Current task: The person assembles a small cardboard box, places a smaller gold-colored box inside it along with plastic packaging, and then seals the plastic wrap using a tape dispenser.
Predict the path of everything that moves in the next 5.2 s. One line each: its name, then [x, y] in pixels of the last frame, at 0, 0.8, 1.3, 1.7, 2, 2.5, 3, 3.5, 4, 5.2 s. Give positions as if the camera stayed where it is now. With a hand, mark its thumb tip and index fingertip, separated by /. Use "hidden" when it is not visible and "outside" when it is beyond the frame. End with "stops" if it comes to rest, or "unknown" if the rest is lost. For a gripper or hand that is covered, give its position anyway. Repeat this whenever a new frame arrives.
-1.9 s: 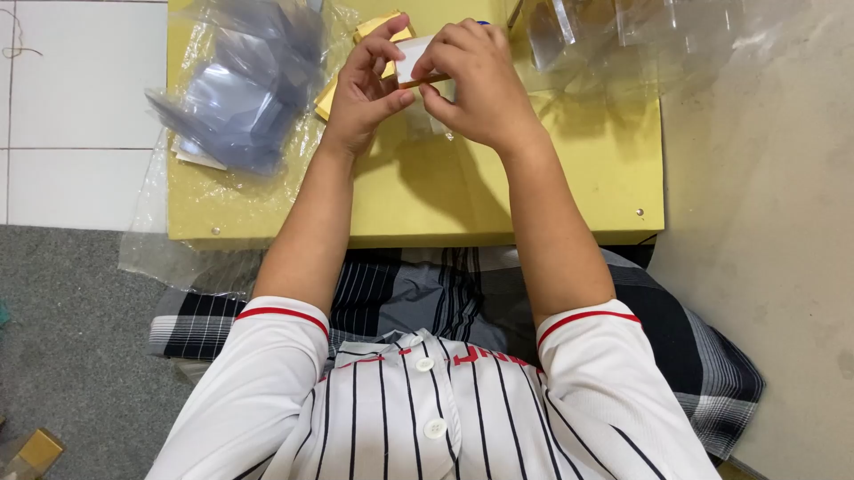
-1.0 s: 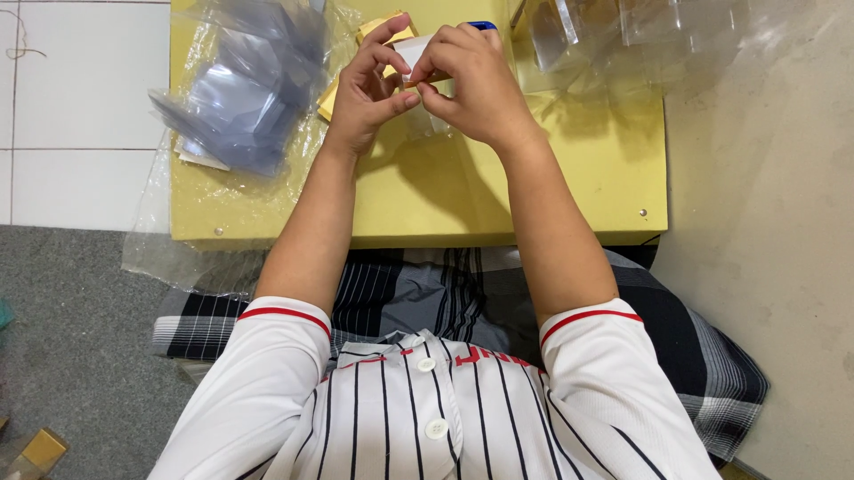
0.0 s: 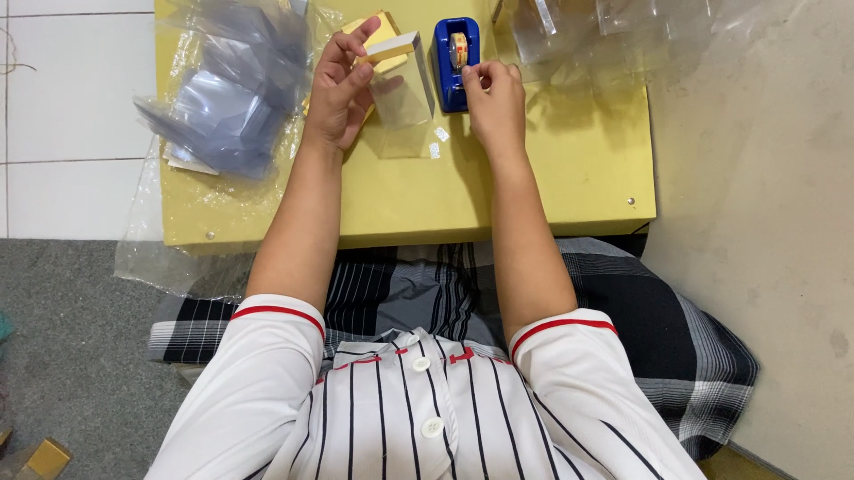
clear plastic box with gold and white cardboard end: [399, 77] [409, 86] [409, 85] [409, 84] [408, 85] [407, 86] [407, 86] [407, 86] stops
blue tape dispenser: [458, 63] [457, 65] [457, 63] [459, 59] [459, 60] [460, 59] [461, 59] [462, 61] [425, 90] [425, 90]
left hand: [373, 67]/[359, 58] [387, 76]/[375, 64] [386, 74]/[373, 64] [384, 72]/[372, 63] [384, 72]/[372, 61] [383, 73]/[371, 63] [380, 74]/[370, 63] [380, 74]/[370, 62] [389, 81]/[378, 70] [402, 86]/[386, 70]
right hand: [469, 67]/[469, 74] [472, 68]/[470, 78] [473, 76]/[470, 82] [466, 83]/[462, 91] [466, 89]/[459, 102] [466, 91]/[460, 104] [459, 100]/[462, 106] [465, 96]/[460, 110] [432, 63]/[431, 68] [418, 59]/[423, 64]

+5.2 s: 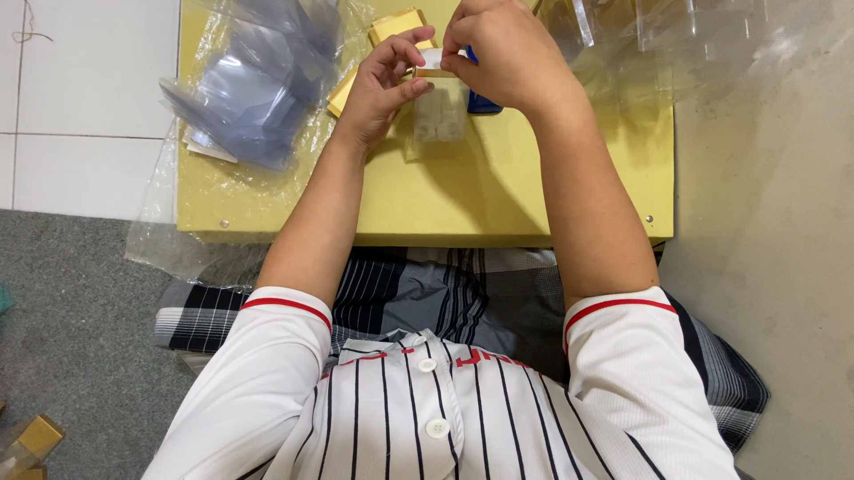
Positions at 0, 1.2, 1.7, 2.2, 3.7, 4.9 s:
clear plastic box with gold and white cardboard end: [436, 91] [438, 90] [437, 92] [428, 82] [430, 72] [440, 44]
left hand: [432, 83]/[418, 66] [431, 83]/[416, 68] [431, 84]/[418, 73] [423, 77]/[411, 76] [431, 82]/[422, 79] [450, 102]/[402, 13]
right hand: [450, 57]/[454, 62] [448, 63]/[448, 65] [445, 74]/[445, 75] [437, 71]/[441, 70] [445, 71]/[446, 68] [483, 47]/[478, 47]

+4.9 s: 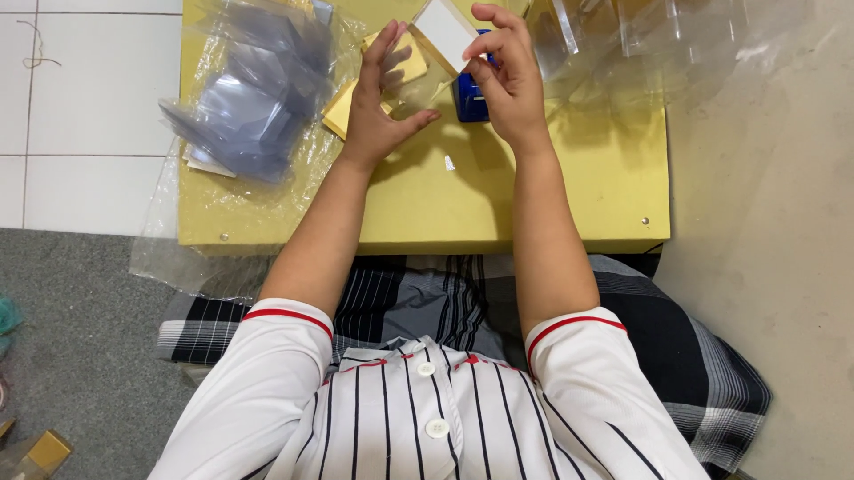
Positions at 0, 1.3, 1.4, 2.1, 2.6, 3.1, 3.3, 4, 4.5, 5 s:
clear plastic box with gold and white cardboard end: [431, 56] [429, 102] [426, 102] [422, 106] stops
blue tape dispenser: [474, 83] [474, 83] [474, 83] [474, 83] [481, 78] [480, 74] [480, 70] [486, 72] stops
left hand: [443, 112]/[393, 28] [413, 84]/[409, 90] [409, 82]/[407, 84] [399, 72]/[394, 75] [408, 79]/[402, 82] [415, 80]/[412, 80] [415, 80]/[410, 80] [408, 76]/[404, 77] stops
right hand: [473, 57]/[468, 58] [433, 78]/[432, 85] [433, 78]/[431, 78] [489, 78]/[486, 92] [488, 83]/[486, 90] [491, 85]/[488, 89] [491, 85]/[490, 94] [485, 93]/[482, 102] [483, 103]/[478, 116] [479, 110]/[480, 120]

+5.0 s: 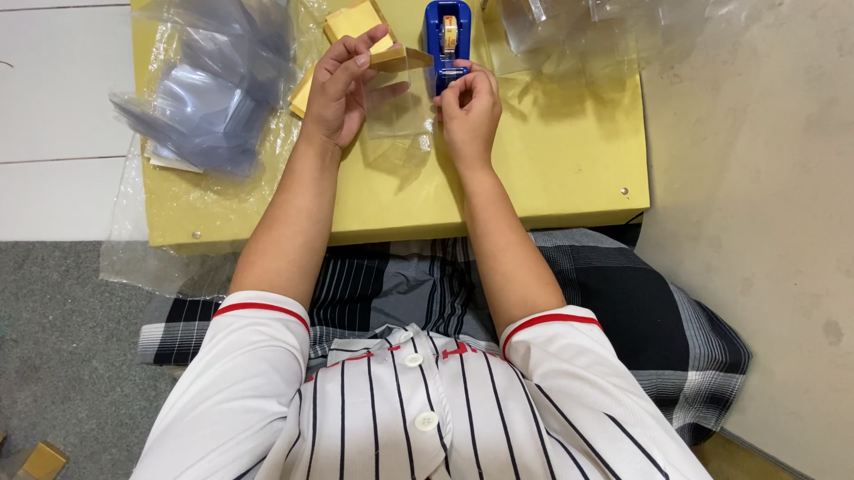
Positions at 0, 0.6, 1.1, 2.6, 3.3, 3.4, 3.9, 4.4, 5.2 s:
clear plastic box with gold and white cardboard end: [396, 89] [393, 93] [389, 94] [395, 97] [387, 89] [387, 82] [380, 67] stops
left hand: [370, 56]/[366, 63] [368, 57]/[366, 59] [372, 62]/[368, 64] [379, 69]/[376, 69] [371, 66]/[366, 66] [374, 71]/[364, 63] [375, 68]/[361, 69] [383, 73]/[369, 71] [393, 79]/[350, 30]
right hand: [451, 88]/[452, 98] [457, 87]/[455, 100] [406, 53]/[412, 59] [401, 53]/[403, 58] [397, 60]/[403, 59] [393, 56]/[403, 57] [395, 54]/[397, 61] [395, 61]/[397, 61] [397, 67]/[397, 69]

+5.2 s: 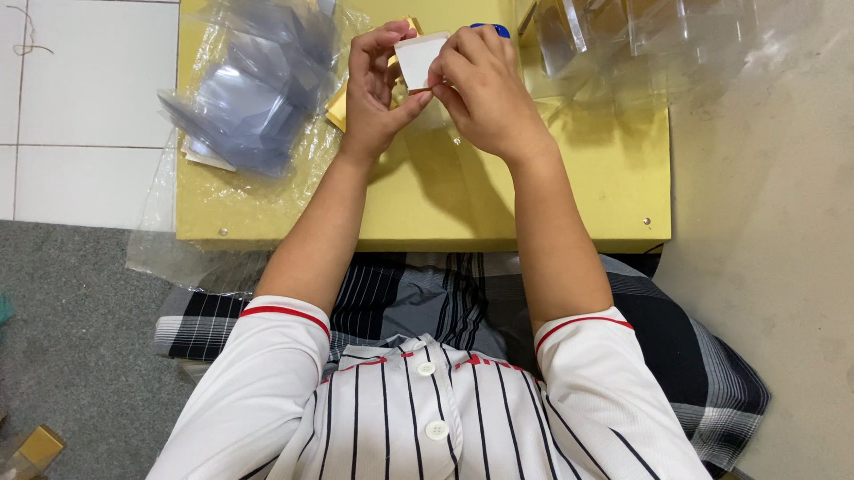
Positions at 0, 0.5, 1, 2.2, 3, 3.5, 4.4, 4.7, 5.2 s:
clear plastic box with gold and white cardboard end: [424, 77] [430, 50] [428, 62] [443, 81] [434, 120] [424, 98] [434, 108] stops
blue tape dispenser: [488, 32] [488, 32] [488, 32] [488, 32] [488, 32] [488, 32] [496, 73] stops
left hand: [432, 92]/[395, 42] [435, 94]/[402, 31] [413, 93]/[421, 51] [408, 69]/[442, 92] [423, 95]/[420, 80] [401, 69]/[392, 59] [416, 76]/[410, 67] stops
right hand: [436, 81]/[436, 83] [459, 61]/[466, 30] [491, 85]/[497, 46] [482, 88]/[483, 82] [454, 93]/[459, 94] [507, 67]/[502, 77] [497, 80]/[494, 85] [496, 86]/[495, 90] [489, 97]/[490, 111]

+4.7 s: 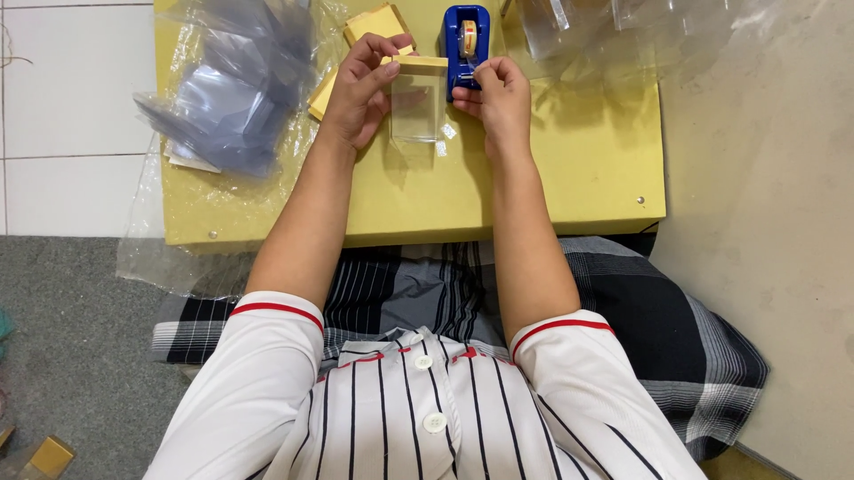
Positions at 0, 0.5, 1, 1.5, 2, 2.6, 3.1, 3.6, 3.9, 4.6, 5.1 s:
blue tape dispenser: [466, 53] [467, 51] [468, 54] [469, 57] [449, 76] stops
right hand: [481, 70]/[480, 75] [475, 81]/[476, 96] [469, 91]/[469, 101] [470, 96]/[475, 107] [484, 83]/[477, 93] [422, 74]/[429, 21] [421, 73]/[422, 27] [427, 58]/[421, 58] stops

